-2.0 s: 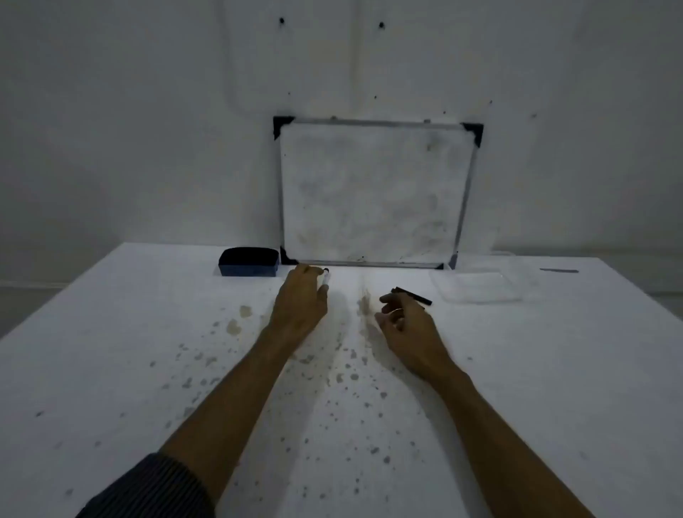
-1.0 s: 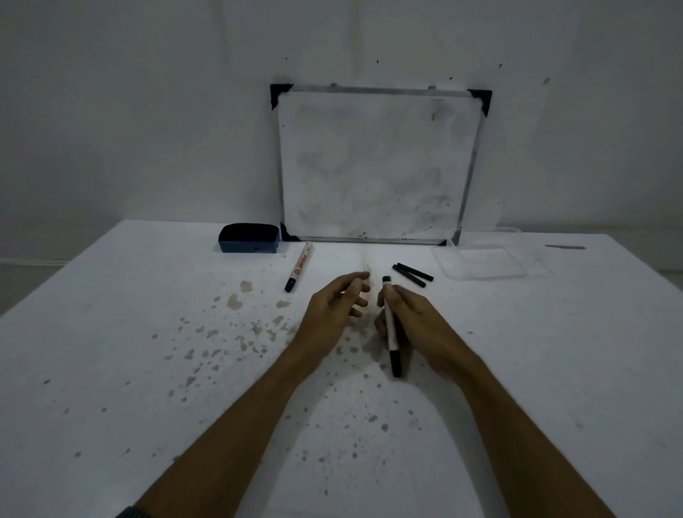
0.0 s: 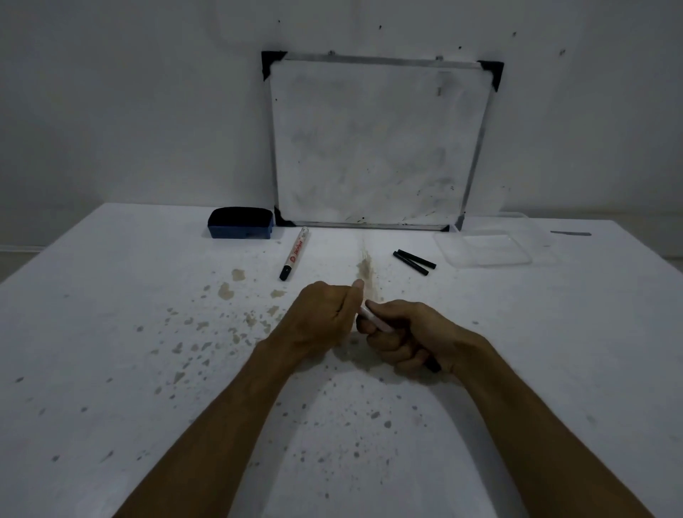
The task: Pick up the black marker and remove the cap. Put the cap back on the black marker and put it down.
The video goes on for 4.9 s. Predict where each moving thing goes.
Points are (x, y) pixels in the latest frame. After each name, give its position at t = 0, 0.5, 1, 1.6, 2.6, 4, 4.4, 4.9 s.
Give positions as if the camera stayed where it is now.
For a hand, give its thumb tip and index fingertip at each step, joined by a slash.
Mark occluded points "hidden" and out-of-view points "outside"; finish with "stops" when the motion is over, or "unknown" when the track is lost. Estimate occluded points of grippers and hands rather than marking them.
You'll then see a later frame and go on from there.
white marker with black cap and black print: (395, 335) (402, 331) (392, 328) (411, 312) (401, 258) (387, 302) stops
black ink refill stick: hidden hidden hidden hidden (357, 296) (357, 283) (343, 280) (409, 243)
left hand: (360, 280)/(349, 317) (370, 285)/(364, 307) (355, 282)/(350, 310) (345, 294)/(339, 291) (349, 279)/(389, 289) (358, 281)/(363, 274) (338, 282)/(338, 278) (410, 244)/(410, 239)
right hand: (366, 299)/(372, 327) (378, 298)/(381, 326) (364, 291)/(351, 316) (388, 276)/(381, 291) (395, 261)/(385, 261) (416, 270)/(426, 261) (412, 266)/(425, 261) (468, 272)/(473, 271)

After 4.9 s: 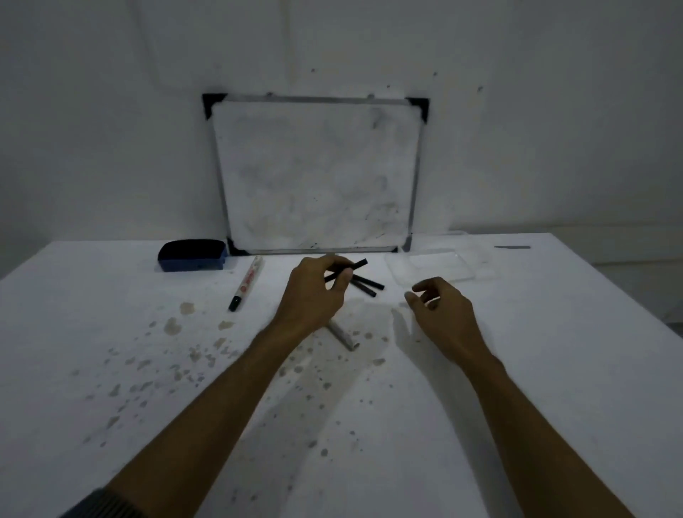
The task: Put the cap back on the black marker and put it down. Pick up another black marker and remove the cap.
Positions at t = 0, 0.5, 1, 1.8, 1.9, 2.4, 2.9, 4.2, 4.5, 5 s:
white marker with black cap and black print: (334, 328) (334, 328) (334, 328) (318, 320) (317, 322) (294, 309) (298, 310) (245, 319) (237, 305) (276, 321)
small black marker end cap: hidden hidden hidden hidden hidden hidden hidden (276, 324) (276, 324) (311, 314)
black ink refill stick: (347, 269) (440, 259) (428, 269) stops
left hand: (347, 270)/(349, 265) (434, 257)/(432, 252) (432, 254)/(432, 257) (320, 332)/(316, 296) (318, 330)/(315, 309) (293, 306)/(292, 296) (295, 305)/(308, 293) (251, 314)/(261, 304) (239, 297)/(248, 290) (279, 308)/(293, 304)
right hand: (408, 292)/(413, 291) (444, 306)/(465, 287) (449, 310)/(455, 298) (339, 325)/(336, 321) (332, 324)/(331, 319) (363, 289)/(372, 285) (377, 292)/(371, 288) (300, 336)/(292, 322) (279, 330)/(277, 302) (311, 313)/(309, 306)

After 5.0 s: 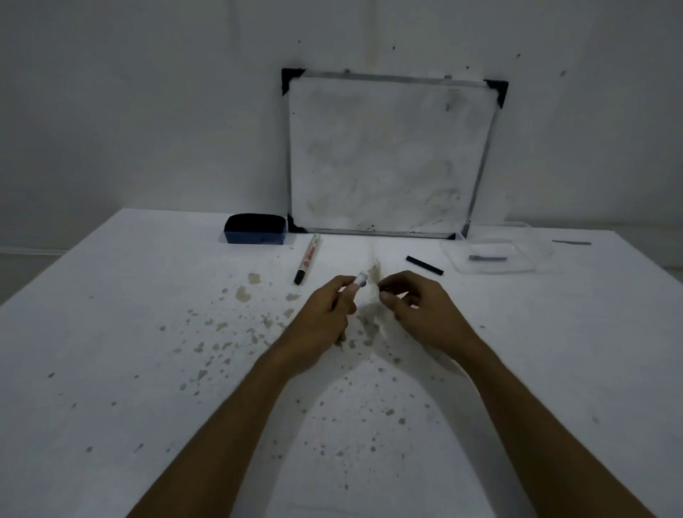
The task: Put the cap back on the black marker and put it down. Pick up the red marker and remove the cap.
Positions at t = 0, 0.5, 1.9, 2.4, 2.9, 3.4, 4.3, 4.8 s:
white marker with black cap and black print: (347, 296) (376, 310) (371, 319) (321, 291) (261, 267) (267, 278) stops
white marker with red label: (307, 260) (307, 260) (307, 260) (307, 260) (307, 260) (313, 251) (382, 286) (399, 306)
small black marker end cap: (384, 290) (420, 283) (399, 296) (326, 268) (270, 247) (273, 248) (278, 251) (278, 251)
left hand: (354, 283)/(365, 280) (392, 295)/(403, 300) (385, 290)/(399, 308) (323, 290)/(327, 277) (265, 265)/(258, 275) (316, 246)/(304, 246) (373, 287)/(381, 282) (395, 306)/(395, 297)
right hand: (382, 290)/(379, 283) (427, 276)/(416, 272) (405, 293)/(395, 285) (354, 265)/(350, 264) (338, 307)/(349, 291) (366, 278)/(365, 277) (413, 260)/(405, 266) (418, 279)/(415, 319)

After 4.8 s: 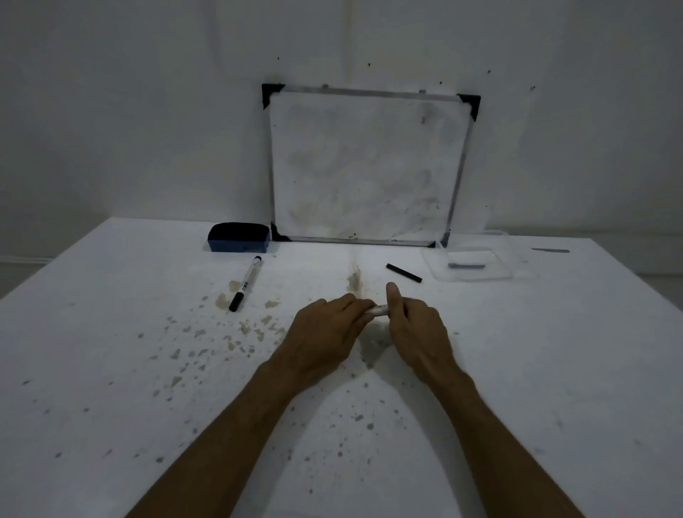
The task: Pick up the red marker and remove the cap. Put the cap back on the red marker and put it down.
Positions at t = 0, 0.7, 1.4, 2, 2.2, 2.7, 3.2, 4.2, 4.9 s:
white marker with red label: (374, 312) (362, 319) (353, 316) (351, 313) (319, 302) (324, 310) (365, 286) (402, 281) (375, 314)
small white marker end plug: hidden hidden hidden hidden (397, 282) (352, 319) hidden hidden (345, 324)
black ink refill stick: hidden hidden hidden hidden hidden hidden hidden (349, 298) (336, 293)
left hand: (368, 312)/(370, 303) (362, 316)/(367, 307) (354, 310)/(359, 301) (356, 307)/(359, 298) (330, 290)/(336, 293) (327, 279)/(339, 285) (345, 286)/(355, 288) (346, 294)/(359, 295) (333, 288)/(347, 281)
right hand: (391, 286)/(389, 325) (382, 290)/(382, 326) (382, 292)/(377, 322) (374, 298)/(373, 315) (402, 285)/(399, 280) (359, 319)/(363, 310) (381, 284)/(371, 280) (406, 275)/(392, 278) (372, 314)/(376, 304)

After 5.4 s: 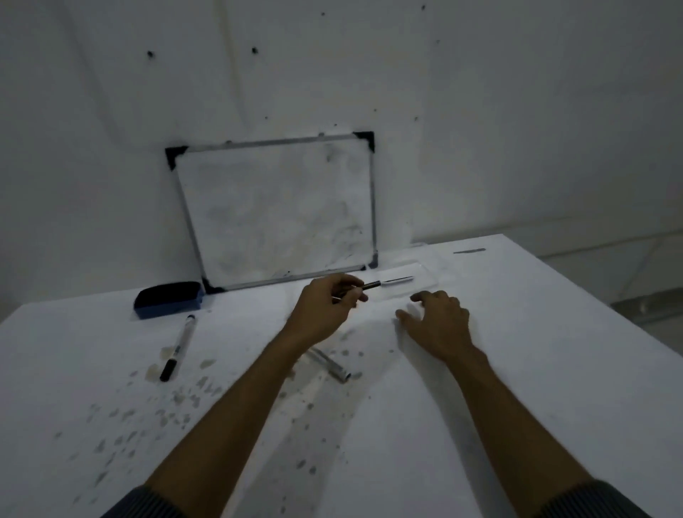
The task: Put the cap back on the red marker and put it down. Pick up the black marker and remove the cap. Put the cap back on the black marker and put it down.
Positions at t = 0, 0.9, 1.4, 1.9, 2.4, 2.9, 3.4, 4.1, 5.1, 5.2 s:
white marker with red label: (326, 362) (326, 362) (329, 364) (322, 322) (267, 360) (263, 369) (268, 364) (257, 351) (272, 357) (271, 358)
small white marker end plug: hidden hidden hidden hidden hidden hidden hidden (282, 364) (297, 334) (296, 336)
black ink refill stick: (341, 300) (341, 300) (341, 300) (342, 293) (316, 309) (316, 327) (315, 327) hidden hidden hidden
black ink refill stick: (361, 288) (400, 277) stops
left hand: (355, 290)/(359, 285) (394, 257)/(391, 255) (333, 340)/(342, 331) (320, 322)/(323, 312) (269, 341)/(284, 321) (272, 353)/(285, 332) (269, 359)/(283, 342) (253, 345)/(266, 327) (270, 355)/(280, 341) (268, 355)/(281, 342)
right hand: (400, 311)/(415, 301) (403, 309)/(419, 297) (374, 318)/(375, 310) (352, 299)/(351, 298) (328, 317)/(319, 316) (327, 328)/(315, 327) (329, 319)/(318, 300) (276, 366)/(284, 342) (297, 339)/(291, 327) (297, 341)/(291, 329)

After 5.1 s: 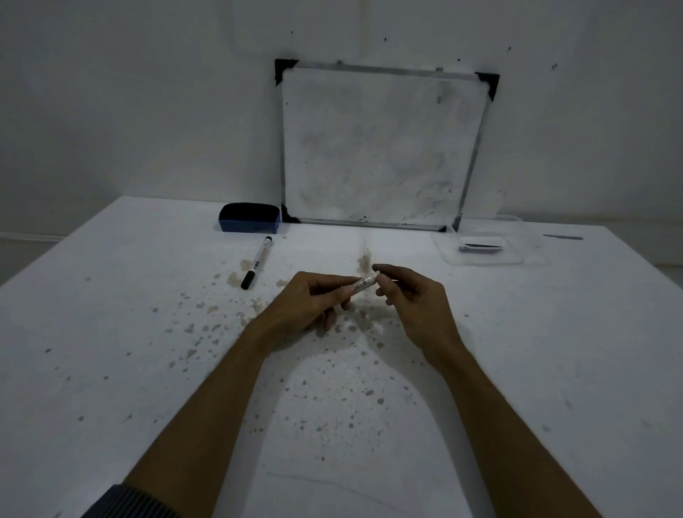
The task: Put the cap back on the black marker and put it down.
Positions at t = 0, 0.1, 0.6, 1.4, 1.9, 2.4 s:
white marker with red label: (350, 290) (350, 291) (347, 294) (304, 291) (279, 249) (270, 254)
small white marker end plug: (377, 274) (376, 276) (374, 281) (326, 252) (282, 238) (279, 239)
left hand: (352, 287)/(362, 277) (351, 286)/(363, 278) (351, 283)/(361, 279) (307, 282)/(311, 287) (278, 252)/(269, 253) (270, 260)/(254, 261)
right hand: (382, 278)/(377, 266) (383, 279)/(378, 267) (379, 285)/(373, 276) (334, 251)/(326, 251) (343, 268)/(339, 266) (344, 269)/(340, 265)

